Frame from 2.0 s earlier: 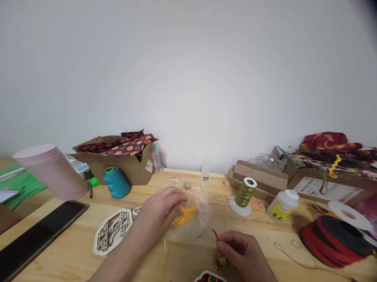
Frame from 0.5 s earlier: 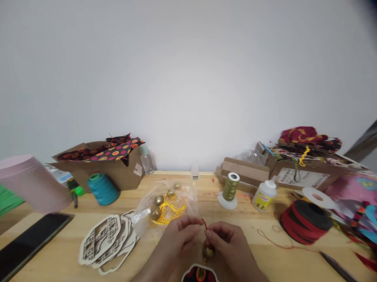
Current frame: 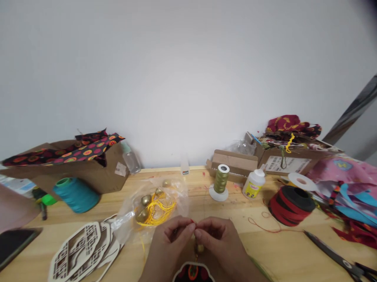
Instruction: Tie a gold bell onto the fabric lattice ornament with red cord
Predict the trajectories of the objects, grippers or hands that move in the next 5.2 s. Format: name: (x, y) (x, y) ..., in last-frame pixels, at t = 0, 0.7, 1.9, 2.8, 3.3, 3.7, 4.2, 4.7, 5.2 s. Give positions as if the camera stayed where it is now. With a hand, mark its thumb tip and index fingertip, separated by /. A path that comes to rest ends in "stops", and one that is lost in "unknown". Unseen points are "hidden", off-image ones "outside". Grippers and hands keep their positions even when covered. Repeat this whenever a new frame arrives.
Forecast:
left hand: (196, 225)/(195, 229) (194, 223)/(195, 227) (194, 224)/(191, 226) (180, 224)/(181, 210) (186, 220)/(186, 208) (187, 220)/(193, 219) (195, 226)/(193, 237) (184, 216)/(186, 211) (195, 223)/(191, 217)
right hand: (194, 232)/(193, 235) (198, 224)/(195, 235) (208, 210)/(208, 223) (194, 232)/(195, 230) (194, 236)/(193, 230) (194, 236)/(193, 230) (194, 235)/(188, 241) (194, 229)/(191, 242) (196, 229)/(196, 238)

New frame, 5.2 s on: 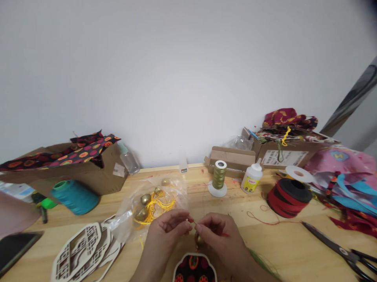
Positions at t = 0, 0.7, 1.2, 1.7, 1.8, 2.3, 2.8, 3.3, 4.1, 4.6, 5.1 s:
gold bell: (199, 240) (199, 240) (199, 240) (198, 239) (197, 236) (201, 240) (193, 243) (208, 239) (200, 225) stops
short red cord: (194, 224) (195, 226) (195, 228) (195, 225) (194, 225) (197, 232) (195, 225) (208, 227) (200, 215) (201, 217) (198, 214)
left hand: (193, 220)/(189, 214) (192, 218)/(190, 215) (194, 223)/(191, 213) (189, 223)/(190, 221) (188, 221)/(188, 220) (185, 229)/(187, 232) (202, 217)/(198, 214) (210, 227)/(215, 233) (201, 216)/(203, 222) (196, 215)/(195, 214) (193, 215)/(197, 219)
right hand: (194, 225)/(195, 234) (195, 228)/(199, 239) (196, 226)/(197, 237) (194, 234)/(194, 227) (198, 235)/(196, 223) (206, 225)/(200, 224) (209, 224)/(192, 228) (212, 224)/(193, 221) (201, 217)/(196, 222) (210, 217)/(207, 223) (203, 213)/(195, 211)

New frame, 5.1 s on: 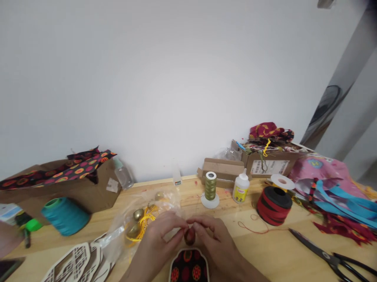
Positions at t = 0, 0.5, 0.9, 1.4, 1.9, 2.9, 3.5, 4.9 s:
patterned fabric lattice ornament: (189, 268) (189, 268) (189, 268) (189, 268) (189, 268) (189, 268) (189, 268) (195, 260)
gold bell: (190, 236) (192, 237) (190, 233) (188, 233) (189, 231) (195, 231) (192, 227) (193, 236)
short red cord: (190, 226) (191, 226) (190, 224) (191, 227) (192, 223) (195, 215) (194, 229) (194, 223)
left hand: (185, 227)/(189, 231) (184, 226)/(190, 228) (176, 226)/(180, 230) (178, 213)/(174, 219) (190, 215)/(186, 215) (198, 223)/(200, 230) (193, 224)/(190, 225) (192, 222)/(195, 223)
right hand: (195, 224)/(187, 223) (191, 227)/(186, 232) (201, 222)/(197, 227) (205, 232)/(201, 237) (201, 220)/(197, 225) (195, 227)/(193, 227) (198, 226)/(197, 234) (198, 223)/(193, 225)

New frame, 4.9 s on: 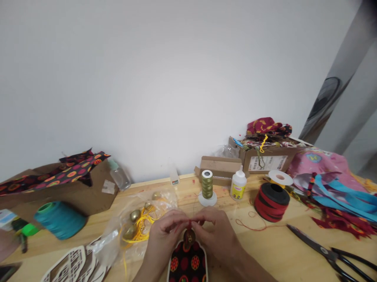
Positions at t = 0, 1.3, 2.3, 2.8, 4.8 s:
patterned fabric lattice ornament: (187, 263) (190, 258) (188, 266) (136, 256) hidden
gold bell: (189, 237) (191, 221) (189, 225) (177, 249) (179, 259)
short red cord: (190, 223) (198, 218) (189, 234) (173, 237) (187, 241)
left hand: (188, 222)/(191, 224) (181, 223)/(184, 227) (181, 213)/(180, 207) (173, 220)/(184, 216) unknown
right hand: (194, 224)/(188, 225) (206, 215)/(206, 223) (201, 210)/(202, 218) (197, 214)/(196, 222) (180, 239)/(172, 271)

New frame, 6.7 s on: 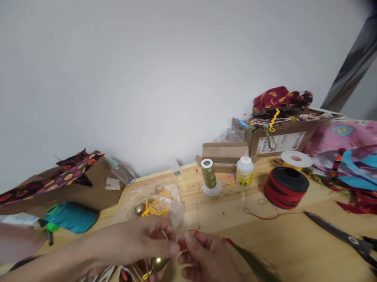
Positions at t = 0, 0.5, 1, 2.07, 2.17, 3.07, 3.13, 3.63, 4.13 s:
patterned fabric lattice ornament: (128, 275) outside outside outside outside (172, 275) (176, 274) (177, 274) (181, 271)
gold bell: (160, 262) (162, 256) (164, 250) (173, 260) (174, 261) (172, 246) (174, 247) (188, 255) (187, 257)
short red cord: (183, 241) (183, 246) (184, 241) (192, 249) (193, 250) (181, 237) (180, 239) (188, 231) (189, 228)
left hand: (181, 248)/(177, 252) (174, 264)/(169, 259) (176, 266)/(169, 257) unknown
right hand: (187, 231)/(181, 245) (188, 231)/(180, 249) (193, 229)/(190, 231) (177, 263)/(171, 262) (181, 260)/(174, 271) unknown

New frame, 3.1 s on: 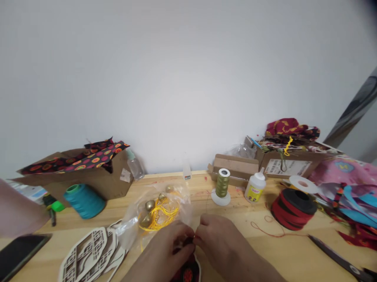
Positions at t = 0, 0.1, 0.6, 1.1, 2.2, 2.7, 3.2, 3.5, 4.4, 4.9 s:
patterned fabric lattice ornament: (187, 272) (190, 272) (194, 270) (198, 268) hidden (198, 269) (197, 268) (197, 268) (195, 266) (197, 269)
gold bell: (187, 244) (189, 245) (204, 253) (204, 255) hidden (197, 248) (197, 247) (197, 245) (194, 241) (197, 247)
short red cord: (196, 237) (195, 238) (203, 231) (206, 228) (199, 229) (199, 233) (200, 231) (202, 233) (195, 230) (198, 229)
small gold bead: hidden hidden hidden (201, 238) hidden (196, 235) (196, 234) (196, 234) (192, 231) (195, 235)
left hand: (193, 241)/(197, 244) (195, 241)/(199, 246) (207, 244)/(210, 244) (208, 245)/(214, 248) unknown

